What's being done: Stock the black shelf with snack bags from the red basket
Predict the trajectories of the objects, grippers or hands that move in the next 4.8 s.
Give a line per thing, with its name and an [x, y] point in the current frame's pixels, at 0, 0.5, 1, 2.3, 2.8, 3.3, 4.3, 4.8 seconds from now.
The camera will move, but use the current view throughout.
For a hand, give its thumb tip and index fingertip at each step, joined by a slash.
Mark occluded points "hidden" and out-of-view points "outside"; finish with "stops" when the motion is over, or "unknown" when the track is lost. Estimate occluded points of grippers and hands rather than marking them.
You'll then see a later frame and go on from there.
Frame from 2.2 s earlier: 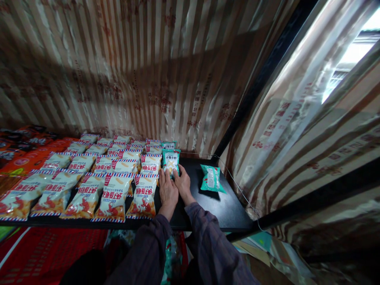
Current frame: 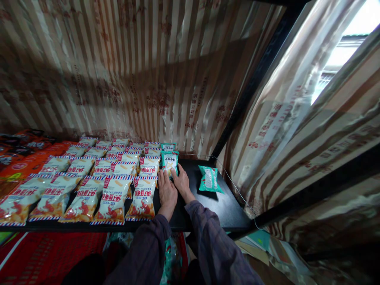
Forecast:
teal snack bag: hidden hidden hidden [140, 259] [147, 283] outside [165, 252] [169, 231]
left hand: [169, 183]/[166, 171] [173, 185]/[175, 176] [151, 259]/[159, 242] [133, 284]/[140, 264] [140, 258]/[144, 260] [149, 261]/[152, 250] [151, 218]/[151, 222] [152, 200]/[152, 204]
right hand: [173, 169]/[176, 164] [179, 179]/[180, 173] [157, 251]/[154, 234] unknown

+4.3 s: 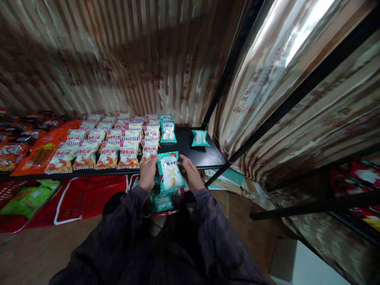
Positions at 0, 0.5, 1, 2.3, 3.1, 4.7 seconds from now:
teal snack bag: [170, 173] [172, 162] [172, 164] [176, 164] [177, 164] [178, 162]
left hand: [160, 154]/[160, 160] [159, 145]/[159, 150] [162, 143]/[160, 149] [172, 168]/[169, 163] [170, 171]/[169, 168] [179, 176]/[168, 159]
right hand: [184, 160]/[179, 158] [170, 179]/[169, 179] [169, 181]/[169, 180] [191, 154]/[188, 153] [190, 147]/[189, 151] [194, 147]/[191, 149]

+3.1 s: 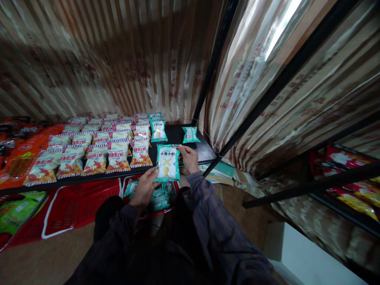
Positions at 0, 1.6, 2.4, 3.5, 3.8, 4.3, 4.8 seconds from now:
teal snack bag: [167, 163] [169, 161] [169, 164] [165, 173] [161, 170] [157, 161] [157, 166]
left hand: [160, 171]/[160, 168] [170, 175]/[158, 158] [182, 181]/[163, 161] [159, 181]/[159, 175] [153, 174]/[158, 172] [149, 166]/[154, 162] [148, 161]/[147, 157]
right hand: [179, 145]/[179, 149] [183, 144]/[181, 146] [172, 144]/[174, 150] [164, 151]/[166, 152] [168, 148]/[167, 148] [165, 173]/[166, 171] [170, 175]/[170, 170]

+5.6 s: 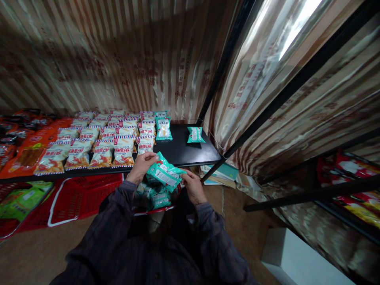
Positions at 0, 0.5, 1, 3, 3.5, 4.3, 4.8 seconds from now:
teal snack bag: [166, 172] [168, 169] [168, 167] [164, 171] [176, 164] [171, 161] [170, 157]
left hand: [161, 158]/[158, 156] [158, 154]/[154, 157] [159, 153]/[157, 151] [162, 154]/[159, 156] [163, 153]/[163, 153] [172, 160]/[168, 153] [170, 156]/[163, 152]
right hand: [181, 176]/[178, 171] [183, 173]/[182, 172] [185, 170]/[180, 168] [170, 188]/[167, 172] [179, 173]/[182, 161] [179, 166]/[176, 163] [176, 164]/[175, 160]

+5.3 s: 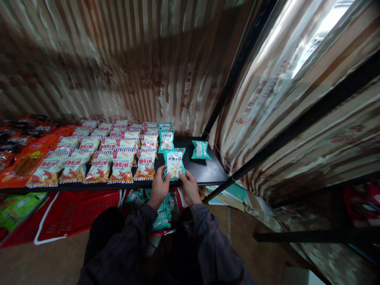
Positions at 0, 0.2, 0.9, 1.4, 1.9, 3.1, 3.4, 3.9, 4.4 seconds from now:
teal snack bag: [174, 164] [173, 158] [171, 149] [169, 148] stops
left hand: [171, 174]/[166, 167] [170, 168]/[166, 161] [167, 157]/[163, 148] [165, 158]/[163, 148] [165, 159]/[163, 149] [167, 158]/[163, 150] [168, 159]/[163, 150] [171, 166]/[176, 155] [171, 176]/[176, 167]
right hand: [179, 172]/[178, 167] [178, 166]/[178, 162] [176, 156]/[176, 153] [173, 155]/[172, 154] [173, 155]/[177, 150] [169, 153]/[174, 147] [172, 155]/[176, 149] [189, 153]/[192, 146] [192, 162]/[195, 156]

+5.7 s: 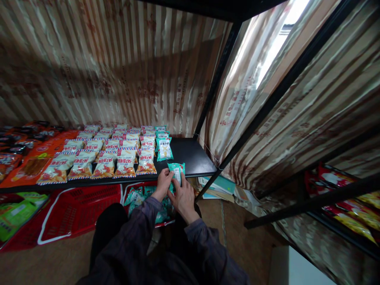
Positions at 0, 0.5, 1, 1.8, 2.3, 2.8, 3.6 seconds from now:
teal snack bag: [177, 174] [174, 178] [172, 179] [169, 176] [170, 180] stops
left hand: [173, 171]/[172, 169] [173, 173]/[169, 171] [170, 174]/[167, 171] [169, 167]/[166, 168] [171, 169]/[168, 167] [168, 168]/[166, 170] [163, 166]/[163, 167]
right hand: [170, 190]/[172, 179] [168, 195]/[169, 184] [166, 196]/[167, 186] [162, 196]/[165, 184] [182, 166]/[176, 167] [179, 167]/[180, 168] [178, 169]/[177, 167]

